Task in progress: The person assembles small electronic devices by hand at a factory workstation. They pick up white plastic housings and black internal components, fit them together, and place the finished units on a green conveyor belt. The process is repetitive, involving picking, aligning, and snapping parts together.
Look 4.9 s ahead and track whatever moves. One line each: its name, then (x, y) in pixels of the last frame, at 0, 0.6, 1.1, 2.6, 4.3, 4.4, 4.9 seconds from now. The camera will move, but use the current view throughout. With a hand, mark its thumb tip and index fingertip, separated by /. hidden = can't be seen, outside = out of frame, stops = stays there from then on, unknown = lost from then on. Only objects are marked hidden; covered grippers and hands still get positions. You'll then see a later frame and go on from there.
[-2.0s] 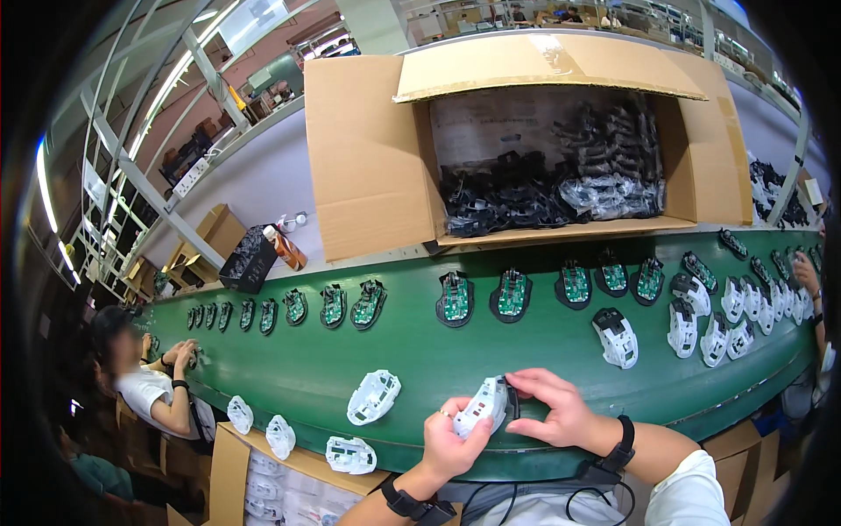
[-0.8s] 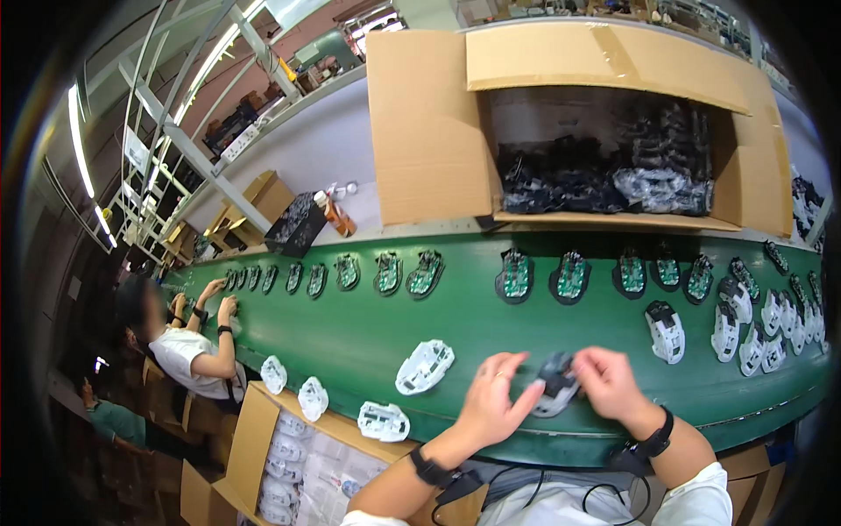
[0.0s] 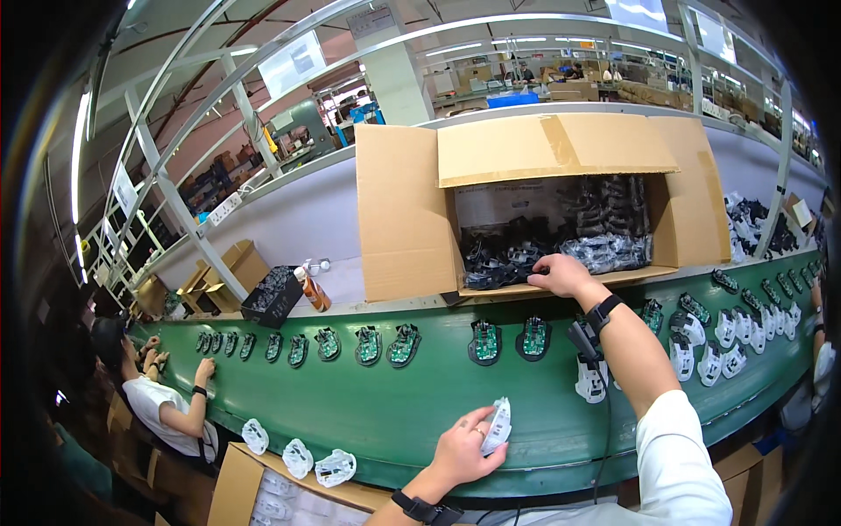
white mouse housing: (497, 426) (497, 427) (498, 425) (483, 430) (490, 445) (525, 427) (565, 394)
handful of black plastic inserts: hidden (517, 254) (521, 260) (450, 398) stops
black plastic insert: hidden hidden hidden (533, 405) (500, 438) (531, 409) (563, 377)
left hand: (501, 443)/(489, 430) (505, 443)/(499, 421) (507, 443)/(502, 421) (493, 443)/(485, 417) (490, 437)/(489, 437) (485, 430)/(476, 417) (344, 456)/(328, 446)
right hand: (531, 284)/(538, 267) (526, 275)/(515, 244) (531, 271)/(528, 240) (534, 420)/(532, 386) (509, 446)/(504, 441) (540, 403)/(536, 406) (509, 452)/(505, 432)

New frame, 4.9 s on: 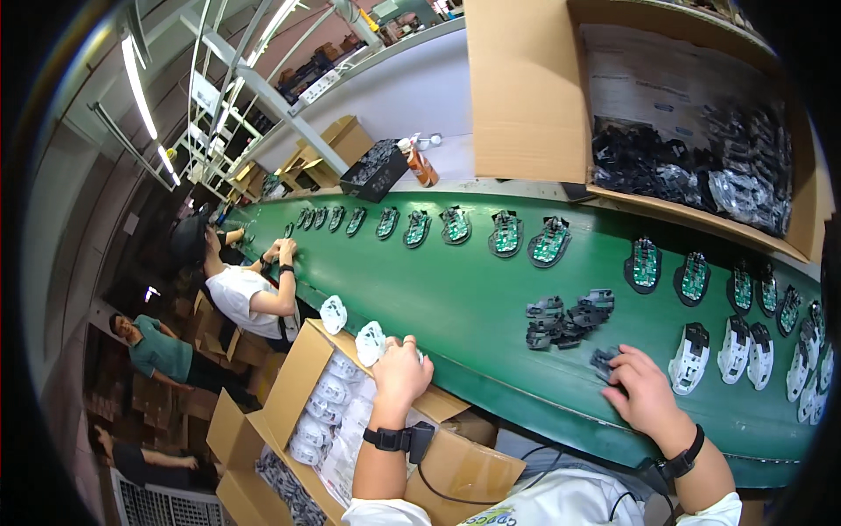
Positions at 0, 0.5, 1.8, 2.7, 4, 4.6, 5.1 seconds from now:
white mouse housing: (407, 352) (468, 328) (591, 395) (635, 371) (712, 346) stops
white mouse housing: (371, 343) (371, 343) (371, 343) (371, 343) (553, 357) (562, 376) (567, 383)
black plastic insert: (606, 363) (619, 375) (605, 391) (644, 347) (716, 324) stops
black plastic insert: hidden hidden hidden hidden (623, 376) (584, 373) (588, 383)
left hand: (428, 356)/(413, 342) (482, 334)/(458, 316) (613, 416)/(603, 374) (546, 338)/(537, 320) (543, 356)/(544, 327) (572, 384)/(564, 364) (575, 389)/(566, 372)
right hand: (606, 401)/(610, 376) (618, 370)/(625, 338) (596, 413)/(599, 379) (667, 346)/(673, 331) (610, 386)/(617, 348) (569, 412)/(587, 360) (567, 408)/(582, 373)

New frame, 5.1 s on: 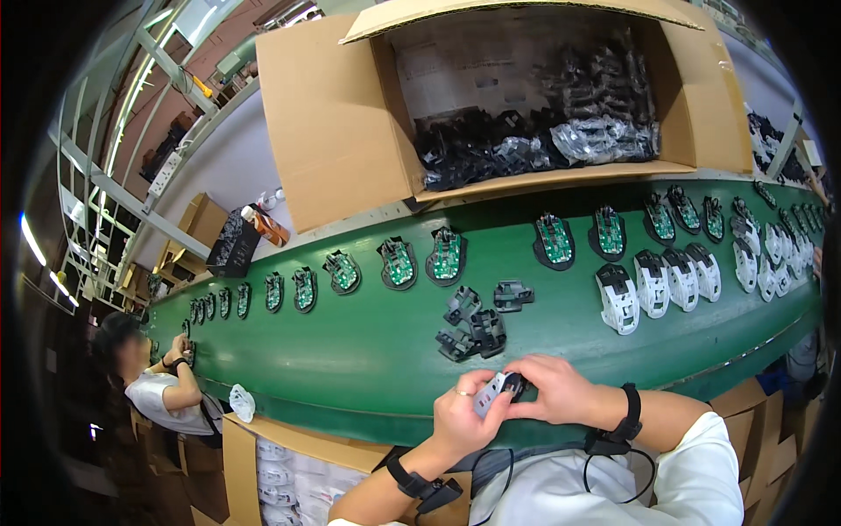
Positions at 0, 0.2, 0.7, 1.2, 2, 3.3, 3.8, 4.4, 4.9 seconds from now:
white mouse housing: (493, 393) (486, 405) (596, 311) (601, 292) stops
white mouse housing: (242, 402) (242, 402) (242, 402) (273, 365) (478, 373) (472, 398) (591, 304) stops
black plastic insert: (514, 385) (499, 399) (593, 282) (600, 279) (600, 279) (600, 279) hidden hidden hidden
black plastic insert: (513, 296) (513, 296) (513, 296) (530, 292) (502, 374) (489, 391) (585, 277) stops
left hand: (505, 394)/(488, 381) (485, 388)/(480, 390) (319, 332)/(301, 325) (286, 364)/(273, 361) (493, 378)/(476, 340) (470, 385)/(466, 387) (462, 395)/(448, 368) (298, 469)/(259, 457) (279, 441)/(257, 443)
right hand: (505, 414)/(504, 375) (509, 405)/(502, 386) (609, 290)/(609, 268) (540, 321)/(535, 298) (513, 405)/(503, 353) (496, 400)/(491, 383) (603, 266)/(599, 247) (531, 375)/(526, 376) (531, 369)/(526, 370)

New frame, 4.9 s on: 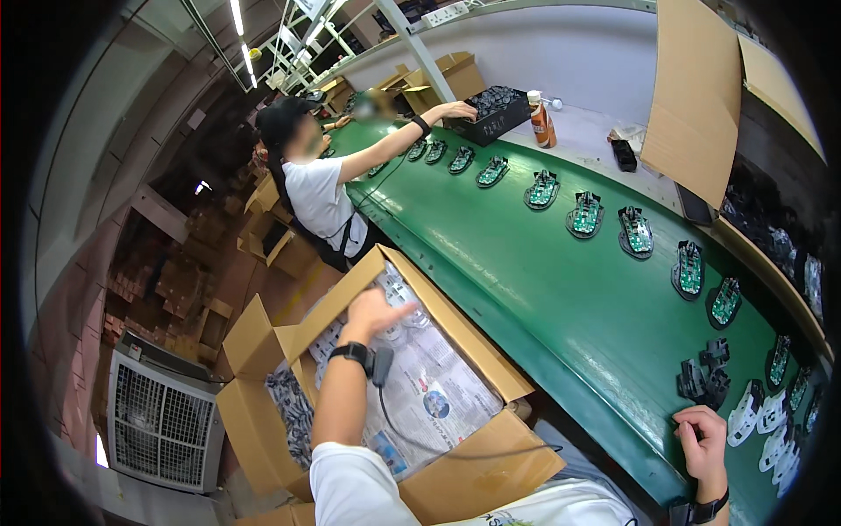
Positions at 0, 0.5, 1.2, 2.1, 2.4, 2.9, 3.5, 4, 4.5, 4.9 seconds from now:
handful of black plastic inserts: (704, 376) (704, 376) (704, 376) (698, 371) (673, 377) (670, 383) (671, 382) (675, 380) (671, 376) (672, 371)
stack of white mouse housings: (401, 296) (406, 302) (483, 254) (457, 218) stops
stack of white mouse housings: hidden hidden hidden (393, 327) (468, 238) (455, 238) stops
stack of white mouse housings: (368, 338) (368, 338) (368, 338) (368, 338) (368, 338) (368, 338) (362, 330) (365, 328) (361, 312) (501, 254)
left hand: (415, 312)/(385, 297) (409, 297)/(395, 290) (474, 239)/(454, 235) (415, 349)/(378, 317) (485, 255)/(436, 236) (445, 305)/(433, 308) (381, 333)/(347, 321) (379, 339)/(345, 323) (371, 332)/(352, 307) (480, 266)/(494, 234)
right hand: (684, 424)/(681, 422) (683, 420)/(679, 418) (681, 416)/(677, 412) (685, 413)/(707, 365) (663, 414)/(677, 369) (674, 419)/(682, 379) (673, 417)/(681, 379) (673, 416)/(683, 383) (670, 414)/(680, 382) (668, 406)/(679, 374)

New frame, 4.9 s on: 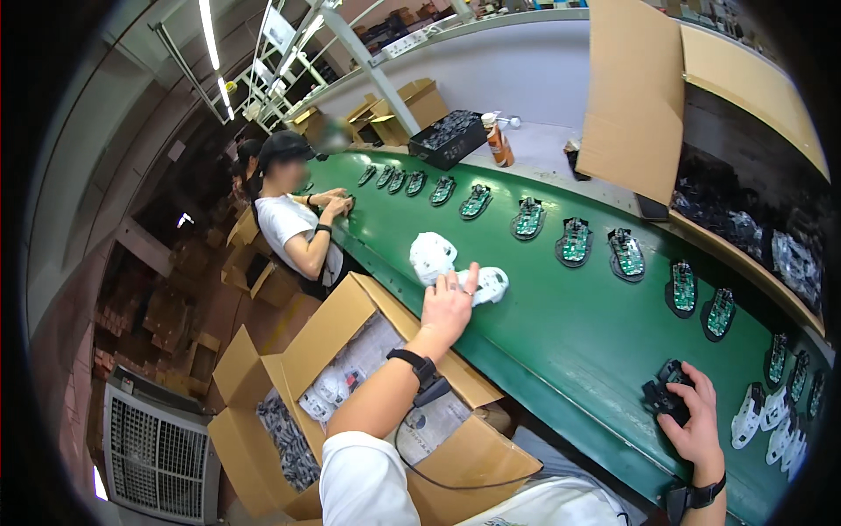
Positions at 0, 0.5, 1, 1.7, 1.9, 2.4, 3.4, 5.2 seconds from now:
stack of white mouse housings: (482, 284) (461, 275) (461, 275) (461, 275) (461, 275) (461, 275) (468, 242) (475, 210)
stack of white mouse housings: (325, 396) (325, 396) (331, 388) (335, 369) (327, 370) (350, 356) (402, 261) (415, 268)
left hand: (461, 297)/(474, 264) (412, 347)/(394, 329) (351, 383)/(309, 377) (347, 387)/(311, 376) (337, 378)/(310, 371) (355, 374)/(338, 362) (442, 262)/(443, 234) (316, 356)/(297, 341)
right hand: (665, 424)/(674, 391) (674, 421)/(681, 390) (672, 417)/(678, 387) (663, 419)/(674, 386) (666, 417)/(676, 387) (662, 417)/(673, 387) (662, 406)/(673, 375) (651, 404)/(671, 382)

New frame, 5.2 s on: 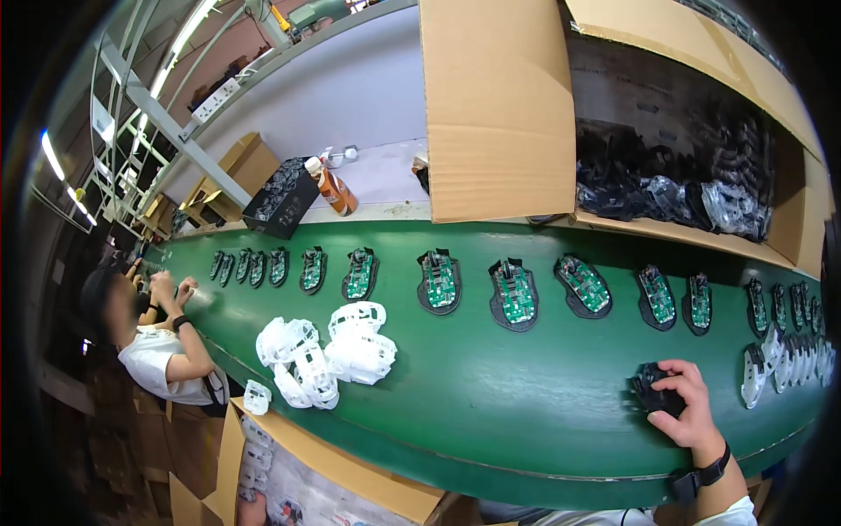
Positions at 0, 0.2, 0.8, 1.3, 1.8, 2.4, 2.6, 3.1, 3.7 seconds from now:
handful of black plastic inserts: (654, 389) (655, 388) (649, 385) (635, 394) (633, 395) (606, 408) (605, 404) (606, 396) (580, 414)
stack of white mouse housings: (289, 339) (289, 339) (289, 339) (289, 339) (271, 334) stops
stack of white mouse housings: (307, 376) (307, 376) (307, 376) (307, 376) (281, 367) (291, 357) stops
stack of white mouse housings: hidden hidden (266, 516) (396, 384) (341, 362) (333, 370) stops
white mouse housing: hidden hidden hidden hidden hidden hidden (269, 471) (261, 449) (271, 461)
left hand: (257, 497)/(229, 486) (257, 502)/(243, 497) (280, 523)/(246, 506) (378, 395)/(398, 359) (320, 375)/(319, 337) (290, 462)/(279, 449) (281, 495)/(273, 494) (282, 455)/(253, 444) (295, 472)/(271, 457)
right hand: (648, 422)/(659, 389) (650, 419)/(660, 387) (644, 416)/(655, 384) (631, 426)/(638, 392) (630, 425)/(638, 389) (613, 439)/(615, 400) (613, 433)/(615, 392) (614, 421)/(618, 384) (589, 438)/(585, 408)

